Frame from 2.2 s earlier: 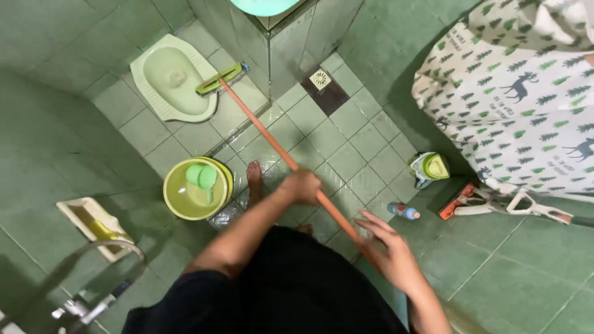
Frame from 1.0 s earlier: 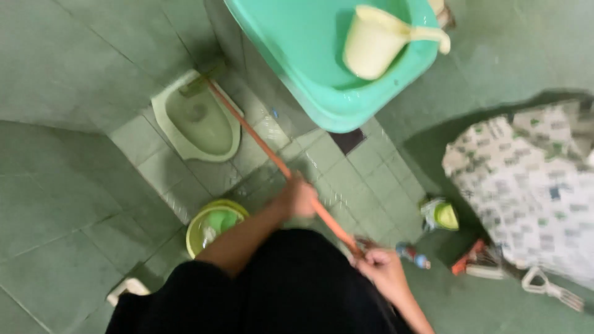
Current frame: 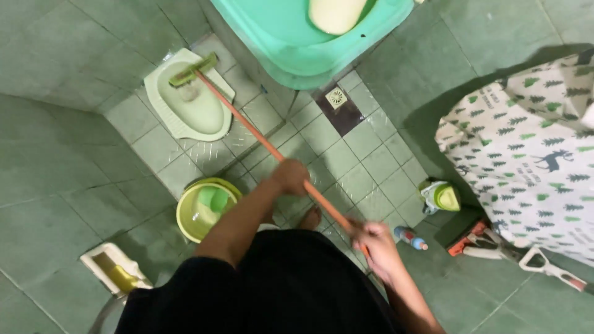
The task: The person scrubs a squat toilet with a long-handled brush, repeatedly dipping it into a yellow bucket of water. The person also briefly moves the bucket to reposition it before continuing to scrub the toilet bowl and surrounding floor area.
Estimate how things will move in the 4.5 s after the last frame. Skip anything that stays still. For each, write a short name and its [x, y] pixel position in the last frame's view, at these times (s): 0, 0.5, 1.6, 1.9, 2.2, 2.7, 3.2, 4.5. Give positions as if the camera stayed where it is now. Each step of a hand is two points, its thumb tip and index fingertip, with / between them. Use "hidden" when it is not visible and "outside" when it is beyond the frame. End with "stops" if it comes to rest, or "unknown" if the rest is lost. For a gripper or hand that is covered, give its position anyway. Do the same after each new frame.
green brush with long orange handle: [269, 147] [294, 156] [289, 196] [269, 190] [241, 188] [210, 170] [205, 164] [228, 178]
left hand: [303, 188]/[298, 188] [326, 191]/[316, 189] [338, 224]/[333, 227] [323, 212]/[318, 214] [296, 204]/[294, 205] [276, 198]/[271, 198] [266, 194]/[258, 200] [285, 207]/[278, 207]
right hand: [353, 235]/[359, 246] [370, 225]/[377, 239] [397, 278]/[421, 284] [379, 268]/[402, 269] [350, 242]/[364, 251] [327, 228]/[335, 230] [319, 234]/[331, 237] [341, 236]/[350, 245]

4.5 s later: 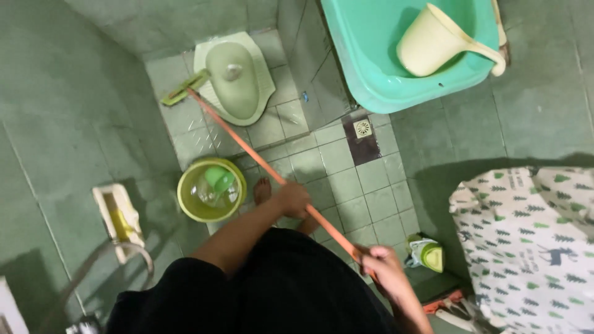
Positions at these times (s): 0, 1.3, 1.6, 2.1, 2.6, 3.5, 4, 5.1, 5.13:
green brush with long orange handle: [266, 167] [344, 209] [339, 214] [318, 196] [283, 169] [228, 134] [216, 134] [253, 151] [255, 146]
left hand: [306, 214]/[299, 211] [380, 254]/[376, 253] [374, 262]/[367, 257] [350, 239]/[342, 236] [324, 216]/[319, 210] [281, 181]/[273, 180] [276, 177]/[270, 183] [322, 178]/[315, 182] [325, 174]/[319, 176]
right hand: [361, 260]/[367, 271] [442, 313]/[435, 305] [431, 320]/[453, 329] [398, 301]/[400, 262] [367, 266]/[357, 260] [306, 216]/[299, 203] [301, 210]/[300, 193] [371, 193]/[367, 196] [372, 189]/[367, 188]

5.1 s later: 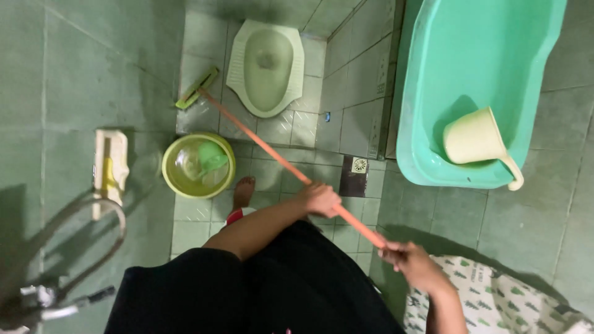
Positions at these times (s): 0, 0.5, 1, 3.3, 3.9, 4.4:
green brush with long orange handle: [281, 161] [323, 178] [323, 182] hidden [261, 175] [268, 180]
yellow bucket with green dipper: [199, 165] [199, 165] [199, 165] [197, 172] [200, 173] [218, 201]
left hand: [332, 213]/[325, 212] [376, 215]/[368, 214] [373, 217]/[370, 218] [212, 192]/[198, 202] [212, 199]/[206, 203] [225, 228]/[216, 232]
right hand: [383, 254]/[375, 249] [429, 249]/[417, 231] [425, 246]/[412, 231] unknown

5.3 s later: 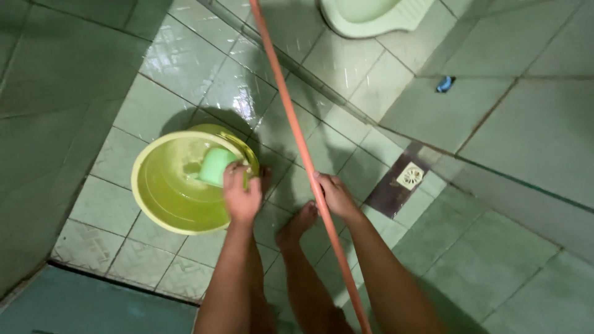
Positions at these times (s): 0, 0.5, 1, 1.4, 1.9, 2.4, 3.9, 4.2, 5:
green brush with long orange handle: [302, 144] [310, 146] [374, 257] outside hidden outside outside hidden hidden
yellow bucket with green dipper: [192, 181] [123, 178] stops
left hand: [253, 174]/[246, 165] [313, 144]/[308, 143] [417, 209]/[395, 159] outside outside outside outside outside outside
right hand: [315, 173]/[313, 191] [344, 218]/[331, 215] unknown

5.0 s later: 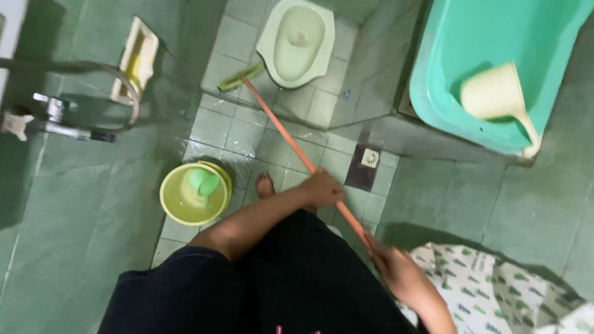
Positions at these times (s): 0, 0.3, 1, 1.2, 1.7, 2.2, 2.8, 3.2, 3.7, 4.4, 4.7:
green brush with long orange handle: [300, 154] [305, 148] [337, 202] [323, 189] [326, 203] [332, 209] [315, 178] [288, 159] [276, 155] [314, 219] [312, 213]
left hand: [340, 196]/[330, 199] [348, 183]/[337, 189] [365, 218]/[354, 223] [359, 208]/[348, 213] [366, 215]/[354, 221] [371, 214]/[363, 216] [328, 176]/[320, 178] [301, 152]/[288, 155] [294, 156]/[283, 161] [318, 204]/[314, 209] [325, 204]/[318, 210]
right hand: [371, 253]/[362, 232] [370, 232]/[361, 224] [379, 285]/[379, 260] [364, 272]/[366, 257] [376, 284]/[373, 268] [403, 318]/[414, 311] [386, 295]/[406, 306] [331, 266]/[356, 279] [312, 271]/[339, 282] [350, 331]/outside [352, 315]/[372, 326]

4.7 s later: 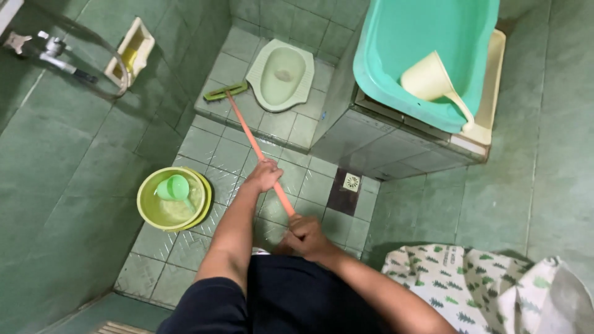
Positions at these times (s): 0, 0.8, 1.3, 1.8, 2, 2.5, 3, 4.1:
green brush with long orange handle: [261, 157] [262, 154] [271, 162] [256, 162] [237, 174] [170, 170] [187, 164] [245, 182]
left hand: [282, 171]/[277, 179] [283, 165]/[286, 178] [294, 177]/[291, 188] [277, 178]/[277, 191] [260, 194]/[255, 203] [206, 202]/[201, 205] [213, 197]/[214, 201] [259, 212]/[253, 213]
right hand: [282, 229]/[305, 246] [288, 225]/[312, 237] [302, 234]/[327, 247] [269, 240]/[293, 257] [231, 253]/[256, 276] [102, 254]/[114, 289] [104, 245]/[105, 279] [184, 263]/[184, 296]

